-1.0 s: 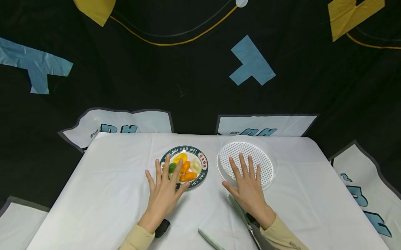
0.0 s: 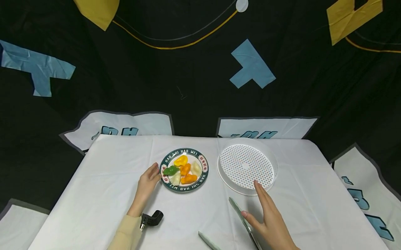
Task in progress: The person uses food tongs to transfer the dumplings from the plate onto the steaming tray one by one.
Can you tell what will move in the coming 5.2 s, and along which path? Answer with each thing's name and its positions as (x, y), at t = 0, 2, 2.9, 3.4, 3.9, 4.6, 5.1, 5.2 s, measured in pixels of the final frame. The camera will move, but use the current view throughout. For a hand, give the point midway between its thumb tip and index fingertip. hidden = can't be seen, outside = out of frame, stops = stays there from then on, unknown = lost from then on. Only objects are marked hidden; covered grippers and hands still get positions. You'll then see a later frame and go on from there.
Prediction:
metal tongs with green tips: (251, 233) hidden (239, 216) (231, 190) (224, 183) (222, 178) (224, 175) (226, 175)

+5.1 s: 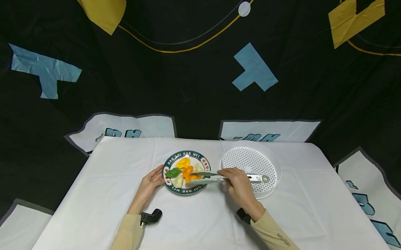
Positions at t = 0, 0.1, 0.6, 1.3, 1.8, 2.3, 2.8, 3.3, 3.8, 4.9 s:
metal tongs with green tips: (227, 178) (228, 177) (236, 170) (261, 169) (281, 170) (287, 171) (288, 172) (288, 173) (280, 173) (241, 179)
orange dumpling: (193, 178) (194, 176) (200, 168) (228, 159) (249, 157) (257, 157) stops
right hand: (216, 176) (217, 175) (225, 169) (251, 165) (270, 165) (277, 166) (278, 167) (278, 167) (266, 168) (227, 177)

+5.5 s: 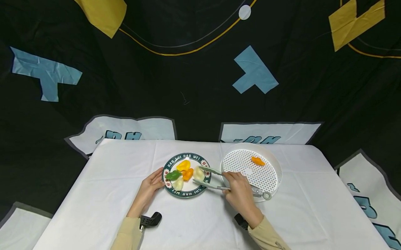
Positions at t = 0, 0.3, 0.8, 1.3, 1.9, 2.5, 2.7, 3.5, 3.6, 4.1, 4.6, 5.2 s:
metal tongs with green tips: (231, 184) (229, 183) (229, 181) (232, 180) (251, 175) (279, 182) (286, 185) (297, 189) (297, 189) (296, 189) (291, 188) (278, 184)
white dumpling: (199, 174) (199, 174) (199, 173) (199, 170) (217, 161) (244, 163) (251, 166) (262, 170) (262, 170) (261, 171) (257, 173) (257, 173)
right hand: (218, 181) (218, 179) (217, 177) (219, 176) (239, 171) (265, 176) (272, 179) (281, 181) (282, 181) (281, 182) (275, 181) (262, 179)

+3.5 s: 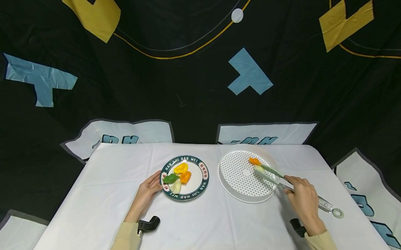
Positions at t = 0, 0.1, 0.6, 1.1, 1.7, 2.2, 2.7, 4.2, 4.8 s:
metal tongs with green tips: (294, 189) (295, 189) (294, 189) (289, 187) (276, 184) (250, 188) (228, 188) (223, 178) (233, 176)
orange dumpling: (185, 178) (185, 178) (185, 178) (185, 178) (185, 178) (185, 178) (185, 178) (188, 175) (197, 169)
right hand: (279, 181) (279, 182) (278, 182) (273, 182) (260, 180) (236, 185) (215, 185) (212, 177) (221, 174)

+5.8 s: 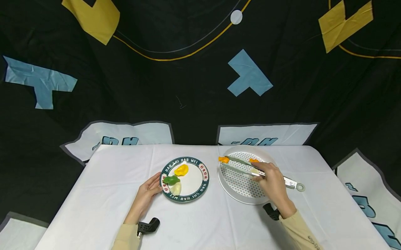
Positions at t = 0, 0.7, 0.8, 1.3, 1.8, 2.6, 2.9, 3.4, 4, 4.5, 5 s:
metal tongs with green tips: (259, 172) (268, 171) (268, 171) (267, 170) (268, 171) (259, 171) (248, 174) (217, 188) (211, 190) (211, 189) (218, 187)
orange dumpling: (224, 160) (234, 158) (234, 158) (235, 159) stops
white dumpling: (175, 188) (175, 188) (175, 188) (175, 188) (175, 188) (175, 188) (175, 188) (175, 188) (175, 188) (178, 186) (182, 183)
right hand: (247, 169) (256, 167) (256, 167) (256, 166) (257, 168) (246, 168) (234, 172) (205, 187) (199, 190) (200, 188) (207, 186)

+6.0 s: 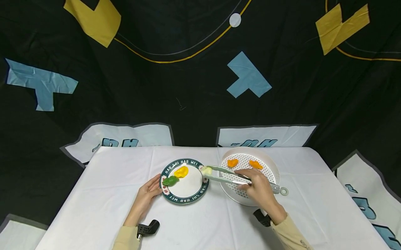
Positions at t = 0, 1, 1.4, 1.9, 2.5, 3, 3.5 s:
metal tongs with green tips: (243, 180) (270, 180) (273, 181) (273, 180) (270, 179) (260, 179) (239, 182)
white dumpling: (206, 171) (237, 167) (240, 168) (240, 168) (238, 170) (238, 170) hidden
right hand: (232, 178) (259, 177) (261, 177) (261, 177) (257, 177) (246, 175) (226, 180)

